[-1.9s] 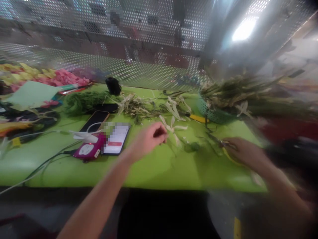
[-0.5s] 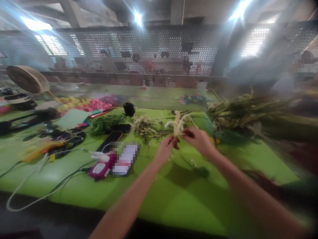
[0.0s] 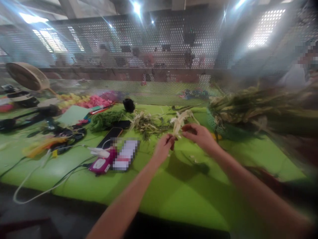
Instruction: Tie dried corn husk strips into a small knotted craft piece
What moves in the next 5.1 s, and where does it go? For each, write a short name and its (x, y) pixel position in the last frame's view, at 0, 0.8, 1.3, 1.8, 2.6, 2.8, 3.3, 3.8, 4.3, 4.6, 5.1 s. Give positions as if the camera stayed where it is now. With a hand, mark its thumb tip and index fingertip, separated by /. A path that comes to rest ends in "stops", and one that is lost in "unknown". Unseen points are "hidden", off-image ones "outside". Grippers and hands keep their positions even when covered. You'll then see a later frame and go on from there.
pale corn husk flower piece: (177, 127) (182, 129) (172, 126) (176, 128) (179, 129) (182, 129) (174, 131) (176, 131) (174, 133) stops
left hand: (175, 137)/(176, 141) (178, 139)/(179, 144) (171, 135)/(174, 135) (173, 135)/(176, 135) (175, 138)/(176, 138) (177, 140)/(178, 140) (172, 135)/(172, 139) (175, 137)/(174, 141) (176, 138)/(179, 139) stops
right hand: (182, 133)/(182, 131) (182, 134)/(185, 134) (179, 142)/(181, 142) (181, 135)/(181, 136) (185, 134)/(185, 132) (185, 132)/(187, 133) (178, 144)/(176, 146) (182, 134)/(181, 134) (177, 149)/(170, 146) (179, 146)/(172, 146) (176, 140)/(179, 142)

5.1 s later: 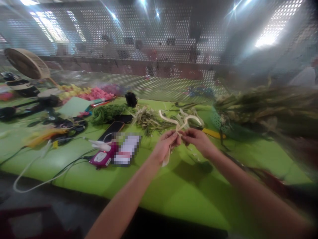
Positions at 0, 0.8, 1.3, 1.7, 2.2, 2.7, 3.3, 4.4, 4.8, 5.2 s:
pale corn husk flower piece: (178, 129) (185, 131) (182, 131) (182, 131) (186, 133) (187, 137) (172, 131) (177, 132) stops
left hand: (179, 133)/(182, 135) (183, 138)/(186, 142) (180, 136)/(184, 133) (180, 137)/(184, 140) (183, 141)/(186, 144) (192, 150)/(195, 154) (176, 133)/(179, 130) (178, 134)/(181, 132) (178, 134)/(180, 134) (175, 133)/(182, 133)
right hand: (180, 137)/(183, 140) (189, 129)/(191, 131) (186, 133)/(193, 134) (187, 130)/(193, 128) (190, 133)/(187, 136) (184, 135)/(189, 135) (186, 131)/(187, 135) (182, 138)/(182, 138) (188, 132)/(190, 130) (186, 133)/(187, 132)

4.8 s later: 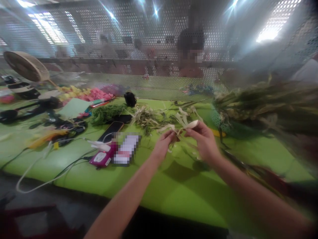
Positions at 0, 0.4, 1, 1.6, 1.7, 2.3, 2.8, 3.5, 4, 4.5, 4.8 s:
pale corn husk flower piece: (178, 130) (178, 132) (175, 131) (172, 131) (172, 131) (173, 131) (172, 131) (176, 132) (174, 132) (178, 129) (179, 129)
right hand: (186, 130)/(188, 129) (184, 132)/(185, 130) (193, 134)/(195, 132) (177, 138)/(180, 141) (177, 138)/(180, 141) (177, 140)/(182, 140) (180, 139)/(181, 139) (182, 137)/(180, 137) (182, 138)/(177, 140) (181, 136)/(181, 137) (180, 135)/(184, 136)

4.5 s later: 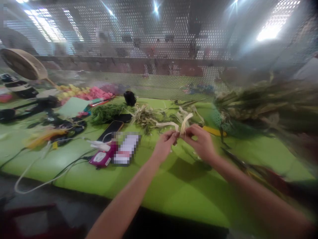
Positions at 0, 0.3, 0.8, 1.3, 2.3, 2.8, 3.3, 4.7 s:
pale corn husk flower piece: (179, 129) (180, 128) (182, 130) (181, 130) (172, 130) (181, 137) (176, 130) (181, 137)
left hand: (178, 133)/(180, 137) (179, 134)/(180, 139) (182, 137)/(180, 143) (184, 139)/(181, 139) (172, 129)/(171, 135) (180, 141)/(181, 144) (178, 134)/(177, 140) (177, 142)/(175, 146)
right hand: (182, 136)/(182, 137) (181, 135)/(185, 136) (181, 137)/(187, 134) (180, 136)/(186, 136) (177, 137)/(174, 136) (184, 135)/(179, 135) (184, 130)/(187, 133) (183, 140)/(187, 146)

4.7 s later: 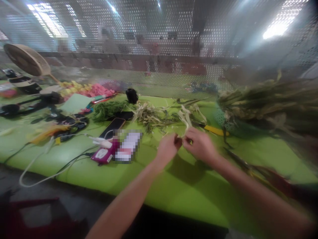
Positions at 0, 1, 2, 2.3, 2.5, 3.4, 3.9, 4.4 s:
pale corn husk flower piece: (183, 136) (181, 138) (184, 134) (186, 135) (187, 135) (179, 133) (176, 130) (174, 129)
left hand: (178, 141)/(176, 144) (181, 145)/(180, 149) (191, 142)/(193, 141) (191, 142)/(191, 144) (191, 144)/(193, 146) (180, 131)/(184, 139) (176, 128)/(180, 135) (174, 126)/(178, 135)
right hand: (185, 139)/(189, 145) (182, 139)/(183, 140) (188, 128)/(189, 133) (185, 130)/(190, 133) (188, 128)/(193, 131) (185, 136)/(185, 138) (188, 128)/(190, 122) (184, 134)/(186, 126)

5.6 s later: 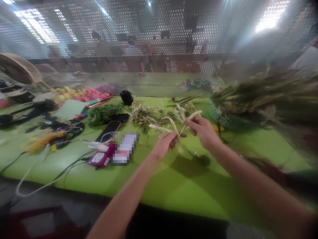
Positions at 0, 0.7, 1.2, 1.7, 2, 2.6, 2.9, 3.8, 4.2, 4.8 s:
pale corn husk flower piece: (178, 131) (173, 127) (179, 131) (179, 130) (179, 131) (177, 127) (179, 127) (173, 126) (177, 126) (175, 127)
left hand: (176, 131)/(183, 138) (174, 130)/(175, 137) (178, 133)/(174, 143) (180, 132)/(179, 137) (180, 134)/(178, 140) (176, 130)/(176, 136) (178, 132)/(176, 137) (171, 126)/(173, 118) (174, 129)/(180, 128) (175, 130)/(178, 131)
right hand: (185, 120)/(186, 125) (178, 135)/(177, 131) (180, 127)/(186, 129) (178, 126)/(184, 130) (178, 126)/(185, 130) (177, 129)/(179, 132) (179, 126)/(186, 132) (172, 137)/(174, 139) (175, 138)/(174, 139) (178, 141)/(178, 143)

